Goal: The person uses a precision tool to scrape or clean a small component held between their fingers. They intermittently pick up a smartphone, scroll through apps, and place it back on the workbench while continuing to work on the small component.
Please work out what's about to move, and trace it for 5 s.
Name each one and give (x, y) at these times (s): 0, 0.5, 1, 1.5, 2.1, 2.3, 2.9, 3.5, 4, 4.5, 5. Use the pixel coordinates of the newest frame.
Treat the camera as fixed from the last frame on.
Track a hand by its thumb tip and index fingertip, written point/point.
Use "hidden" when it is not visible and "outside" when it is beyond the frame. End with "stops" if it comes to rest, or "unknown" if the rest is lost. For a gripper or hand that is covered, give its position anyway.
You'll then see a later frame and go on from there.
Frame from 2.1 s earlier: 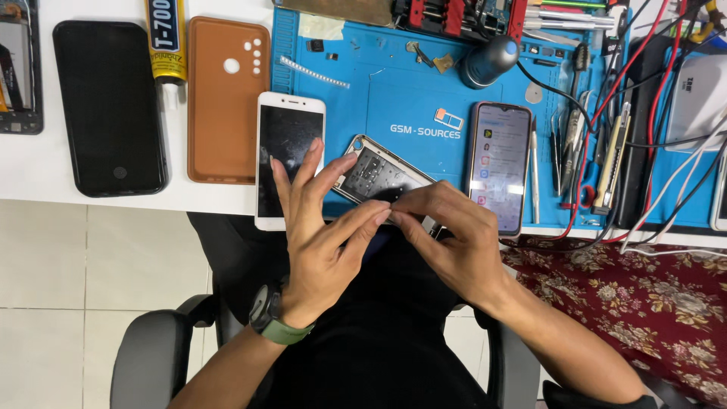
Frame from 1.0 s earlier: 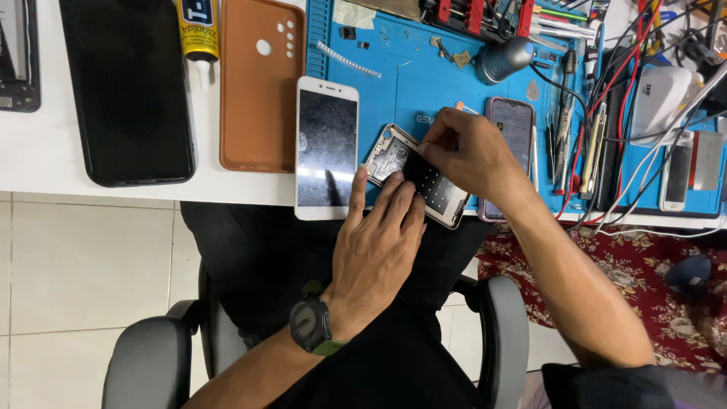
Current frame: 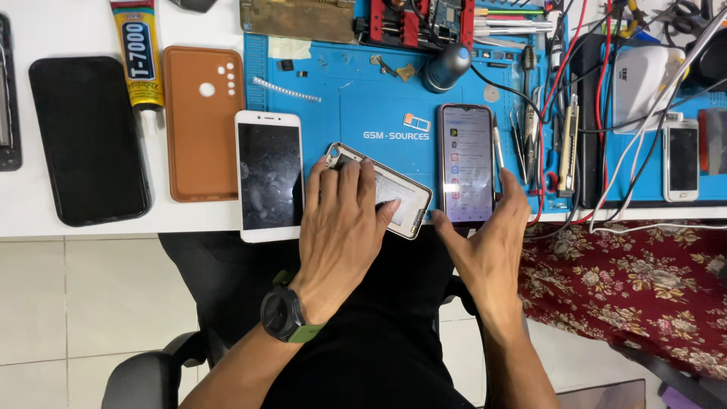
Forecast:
smartphone in pink case: (467, 165) (409, 197) (425, 212) (426, 203) (412, 173) (388, 118) (386, 103) (381, 121) (391, 131) (423, 151) (430, 159)
open phone back housing: (377, 191) (429, 264) stops
left hand: (400, 207)/(369, 167) (363, 204)/(416, 176) (379, 205)/(439, 187) (374, 196)/(440, 181) (350, 186)/(406, 142) (292, 162)/(372, 108) (213, 183)/(358, 70) (213, 170)/(391, 87) (242, 162)/(403, 90) (305, 165)/(430, 114) (316, 170)/(436, 117)
right hand: (439, 221)/(508, 176) (415, 299)/(476, 232) (476, 257)/(460, 164) (469, 319)/(433, 238) (507, 337)/(478, 245) (499, 320)/(478, 237) (458, 343)/(504, 242) (450, 402)/(401, 257) (431, 332)/(414, 214) (479, 327)/(460, 184) (503, 309)/(487, 144)

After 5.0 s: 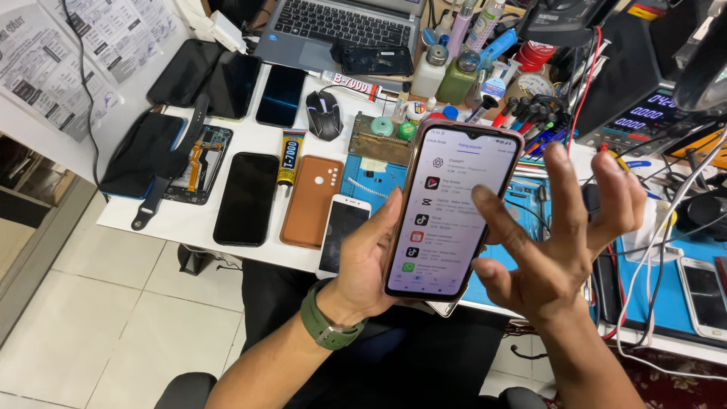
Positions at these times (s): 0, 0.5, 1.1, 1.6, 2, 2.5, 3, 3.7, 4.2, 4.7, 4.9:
smartphone in pink case: (451, 211) (450, 209) (465, 219) (574, 279) (576, 289) (516, 277) (529, 272) (518, 261) stops
open phone back housing: (443, 307) (443, 307) (443, 307) (443, 307) (443, 307) (443, 307) (423, 259) (416, 253) (407, 257) stops
left hand: (394, 199)/(455, 189) (397, 196)/(457, 191) (429, 193)/(508, 198) (567, 250)/(627, 265) (588, 273)/(659, 284) (497, 308)/(497, 290) (398, 268)/(405, 240) (385, 272)/(392, 257) (390, 286)/(370, 259) stops
right hand: (480, 273)/(476, 198) (457, 296)/(441, 251) (546, 314)/(531, 265) (609, 376)/(635, 311) (640, 408)/outside (499, 321)/(580, 286) (508, 306)/(564, 272) (414, 295)/(422, 273) (407, 284)/(404, 268) (406, 280)/(400, 267) (399, 274)/(392, 264)

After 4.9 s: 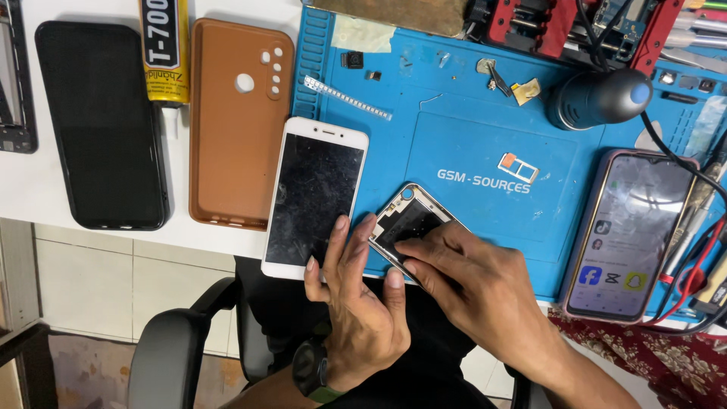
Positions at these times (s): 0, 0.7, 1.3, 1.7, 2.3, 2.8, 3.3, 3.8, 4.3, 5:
smartphone in pink case: (628, 236) (628, 236) (628, 236) (628, 236) (628, 236) (628, 236) (628, 236) (613, 241) (592, 234) (622, 258)
open phone back housing: (425, 239) (428, 248) (434, 253) (446, 263) (456, 269) (443, 254) stops
tiny thin phone component: hidden hidden hidden (451, 295) (514, 354) (495, 347) (569, 356) (622, 330) (608, 331) (609, 328)
left hand: (394, 281)/(368, 250) (392, 277)/(374, 250) (402, 294)/(403, 265) (446, 316)/(448, 300) (503, 365)/(506, 359) (484, 361)/(493, 361) (554, 374)/(564, 367) (614, 345)/(617, 342) (599, 347)/(597, 348) (600, 344)/(598, 347)
right hand: (411, 275)/(401, 251) (418, 280)/(395, 267) (427, 292)/(426, 287) (469, 296)/(467, 301) (521, 381)/(535, 373) (699, 261)/(705, 252) (700, 239)/(712, 221) (668, 353)/(692, 306) (657, 301)/(652, 261) (671, 315)/(654, 262)

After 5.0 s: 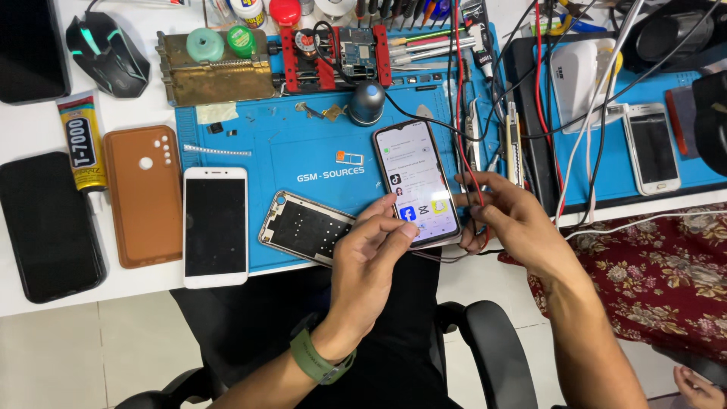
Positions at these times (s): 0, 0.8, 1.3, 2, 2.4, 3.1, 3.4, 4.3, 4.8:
smartphone in pink case: (416, 184) (417, 181) (403, 176) (404, 185) (414, 181) (406, 179) stops
silver precision craft knife: hidden hidden hidden (442, 178) (504, 173) (571, 326) (498, 360) (423, 370) (423, 368)
tiny thin phone component: (413, 225) (405, 221) (387, 219) (390, 214) (408, 208) (408, 305) (378, 327) (363, 329) (366, 326)
left hand: (412, 237)/(417, 242) (410, 230)/(415, 236) (387, 224)/(394, 234) (389, 219)/(394, 229) (408, 217)/(410, 228) (401, 315)/(403, 310) (372, 332)/(379, 328) (356, 332)/(365, 337) (360, 330)/(367, 333)
right hand: (481, 215)/(462, 187) (450, 216)/(429, 225) (419, 220)/(419, 211) (464, 220)/(463, 194) (512, 211)/(512, 184) (554, 342)/(576, 316) (496, 383)/(504, 338) (408, 378)/(420, 367) (405, 376)/(419, 364)

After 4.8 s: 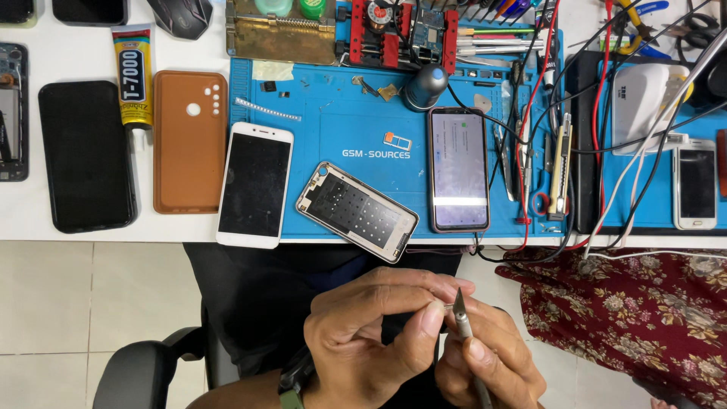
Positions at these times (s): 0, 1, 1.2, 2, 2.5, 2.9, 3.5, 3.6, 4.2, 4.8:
tiny thin phone component: (448, 306) (448, 307) (449, 306) (461, 299) (464, 301) (465, 308) (462, 303) stops
left hand: (443, 309)/(446, 313) (442, 308)/(448, 315) (443, 307)/(450, 314) (457, 303)/(461, 305) (458, 305)/(462, 310) (460, 309)/(465, 315) (457, 306)/(463, 312) (457, 307)/(461, 313) (451, 306)/(458, 310) (457, 310)/(459, 313)

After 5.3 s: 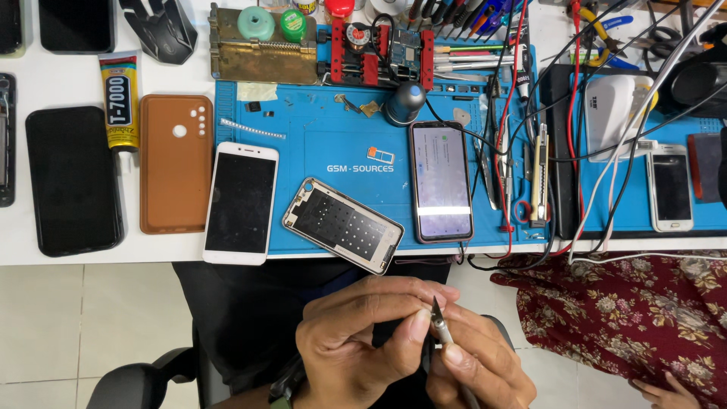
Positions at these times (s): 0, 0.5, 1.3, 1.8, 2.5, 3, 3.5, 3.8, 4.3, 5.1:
silver precision craft knife: (453, 362) (456, 361) (462, 367) (456, 368) (464, 364) stops
tiny thin phone component: (432, 311) (432, 311) (438, 318) (431, 319) (432, 317) (434, 317) (431, 318) (435, 320) (440, 326) (436, 321)
left hand: (429, 315)/(433, 319) (427, 314)/(433, 320) (432, 320)/(440, 328) (425, 323)/(433, 330) (429, 318)/(435, 327) (428, 321)/(433, 325) (425, 323)/(432, 329) (429, 324)/(436, 327) stops
right hand: (434, 369)/(448, 355) (437, 368)/(452, 354) (440, 375)/(462, 359) (439, 364)/(451, 360) (451, 374)/(459, 359) (450, 365)/(463, 356) (446, 371)/(455, 359) (451, 371)/(464, 359) (453, 368)/(467, 364) (445, 368)/(459, 361)

